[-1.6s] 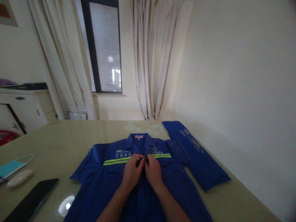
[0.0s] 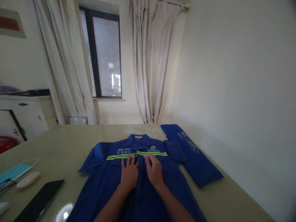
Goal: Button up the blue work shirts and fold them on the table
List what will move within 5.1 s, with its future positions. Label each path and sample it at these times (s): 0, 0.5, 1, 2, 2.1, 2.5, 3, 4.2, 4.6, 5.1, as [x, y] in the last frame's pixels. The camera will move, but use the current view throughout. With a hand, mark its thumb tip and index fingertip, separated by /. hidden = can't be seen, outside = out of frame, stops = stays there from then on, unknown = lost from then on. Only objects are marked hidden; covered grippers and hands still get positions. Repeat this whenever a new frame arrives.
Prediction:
blue work shirt with white chest lettering and neon stripe: [137, 177] [129, 179] [121, 177] [124, 168] [123, 176] [124, 170] [111, 149] [73, 159] stops
blue work shirt with large back logo and neon stripe: [191, 153] [191, 153] [191, 153] [191, 153] [191, 153] [191, 153] [191, 153] [188, 152] [157, 191] [153, 206]
left hand: [138, 170]/[141, 160] [128, 162]/[131, 157] outside/[119, 192] [113, 168]/[116, 162] [121, 174]/[123, 171] [131, 169]/[129, 154] [95, 131]/[92, 123] [115, 168]/[118, 164] [120, 188]/[120, 178] [100, 189]/[110, 180]
right hand: [147, 156]/[143, 159] outside/[161, 205] [150, 185]/[150, 169] [193, 168]/[196, 161] [193, 169]/[196, 161] [193, 168]/[196, 161] [193, 169]/[196, 161] [187, 166]/[187, 167] [132, 209]/[132, 177] [173, 214]/[168, 199]

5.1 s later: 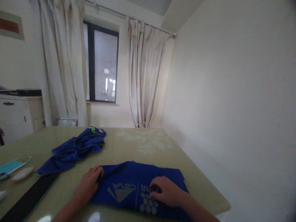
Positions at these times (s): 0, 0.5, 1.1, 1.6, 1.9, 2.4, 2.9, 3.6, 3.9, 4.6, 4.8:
blue work shirt with large back logo and neon stripe: [137, 188] [137, 162] [134, 181] [136, 183] [136, 179] [138, 131] [135, 176] [136, 162] [136, 157] [135, 171] [134, 170]
left hand: [93, 181]/[101, 175] [100, 147]/[104, 143] [86, 201]/[83, 207] [101, 172]/[100, 157] [106, 157]/[107, 155] [99, 116]/[98, 116] [105, 211]/[107, 196] [117, 163]/[118, 157] [117, 160]/[118, 157] [106, 184]/[108, 178] [121, 181]/[120, 170]
right hand: [152, 195]/[150, 186] [160, 145]/[160, 145] [168, 197]/[169, 196] [165, 158]/[168, 152] [160, 150]/[162, 148] [179, 114]/[178, 115] [176, 192]/[172, 190] [153, 160]/[150, 156] [154, 158]/[152, 154] [164, 171]/[163, 175] [154, 164]/[156, 162]

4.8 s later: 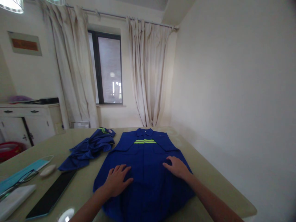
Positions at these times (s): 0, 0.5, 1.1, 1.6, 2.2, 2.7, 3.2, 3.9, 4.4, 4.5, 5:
blue work shirt with large back logo and neon stripe: [144, 168] [143, 158] [143, 155] [142, 155] [142, 157] [142, 158] [141, 159] [141, 160] [140, 161] [141, 161] [142, 157]
left hand: [131, 178]/[130, 168] [142, 163]/[137, 154] [135, 155]/[134, 151] [125, 165]/[126, 165] [146, 181]/[150, 181] [145, 176]/[153, 178] [142, 176]/[148, 170] [142, 167]/[142, 159] [138, 164]/[140, 165] [139, 162]/[140, 163] [152, 179]/[151, 168]
right hand: [164, 162]/[166, 160] [155, 155]/[157, 149] [143, 162]/[143, 156] [145, 167]/[143, 169] [147, 155]/[148, 165] [151, 163]/[150, 164] [152, 158]/[148, 160] [146, 163]/[144, 161] [144, 165]/[143, 166] [145, 164]/[143, 164] [151, 149]/[149, 150]

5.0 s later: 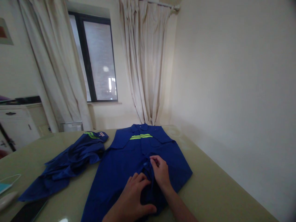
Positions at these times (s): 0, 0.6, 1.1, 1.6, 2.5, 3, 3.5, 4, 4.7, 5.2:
left hand: [155, 206]/[153, 186] [139, 175]/[140, 178] [142, 175]/[145, 176] [138, 173]/[142, 171] [140, 174]/[142, 170] [140, 174]/[143, 176] [146, 189]/[146, 190] [141, 174]/[144, 174] [141, 173]/[143, 176] [141, 168]/[142, 177]
right hand: [152, 158]/[149, 158] [140, 171]/[137, 175] [145, 162]/[147, 176] [143, 174]/[142, 171] [143, 168]/[143, 169] [144, 167]/[144, 169] [154, 160]/[156, 164] [146, 177]/[144, 173] [145, 172]/[142, 174] [142, 175]/[142, 178]

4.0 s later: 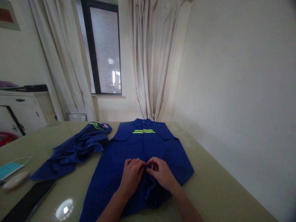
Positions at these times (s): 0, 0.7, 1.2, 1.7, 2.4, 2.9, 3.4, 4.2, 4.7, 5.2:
blue work shirt with large back logo and neon stripe: [142, 164] [142, 164] [142, 166] [141, 167] [142, 168] [142, 168] [142, 173] stops
left hand: [143, 166]/[146, 167] [143, 166]/[144, 169] [144, 161]/[143, 169] [142, 158]/[141, 165] [143, 160]/[143, 167] [142, 170]/[144, 172] [142, 165]/[145, 168] [145, 162]/[142, 158] [144, 161]/[142, 167] [143, 160]/[142, 163]
right hand: [148, 170]/[147, 166] [147, 165]/[144, 167] [144, 167]/[144, 171] [142, 170]/[140, 172] [144, 166]/[142, 169] [152, 168]/[145, 167] [153, 172]/[145, 165] [143, 173]/[140, 175] [144, 170]/[142, 168] [145, 168]/[141, 167]

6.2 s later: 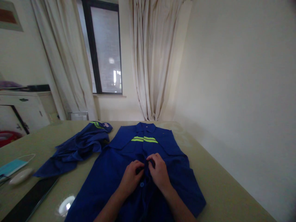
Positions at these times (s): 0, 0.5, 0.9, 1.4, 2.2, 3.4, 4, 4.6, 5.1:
blue work shirt with large back logo and neon stripe: [142, 172] [141, 175] [141, 179] [142, 175] [144, 174] [142, 179] [143, 196] [143, 184] [143, 181]
left hand: [143, 169]/[147, 169] [141, 179]/[146, 168] [139, 202]/[147, 181] [138, 173]/[142, 169] [144, 158]/[145, 161] [144, 166]/[148, 165] [141, 193]/[146, 180] [140, 160]/[140, 160] [144, 157]/[143, 159]
right hand: [151, 162]/[146, 160] [154, 168]/[147, 157] [149, 163]/[150, 166] [150, 164]/[146, 162] [147, 166]/[146, 163] [153, 162]/[149, 157] [147, 165]/[146, 162] [147, 164]/[143, 162] [145, 162]/[143, 159]

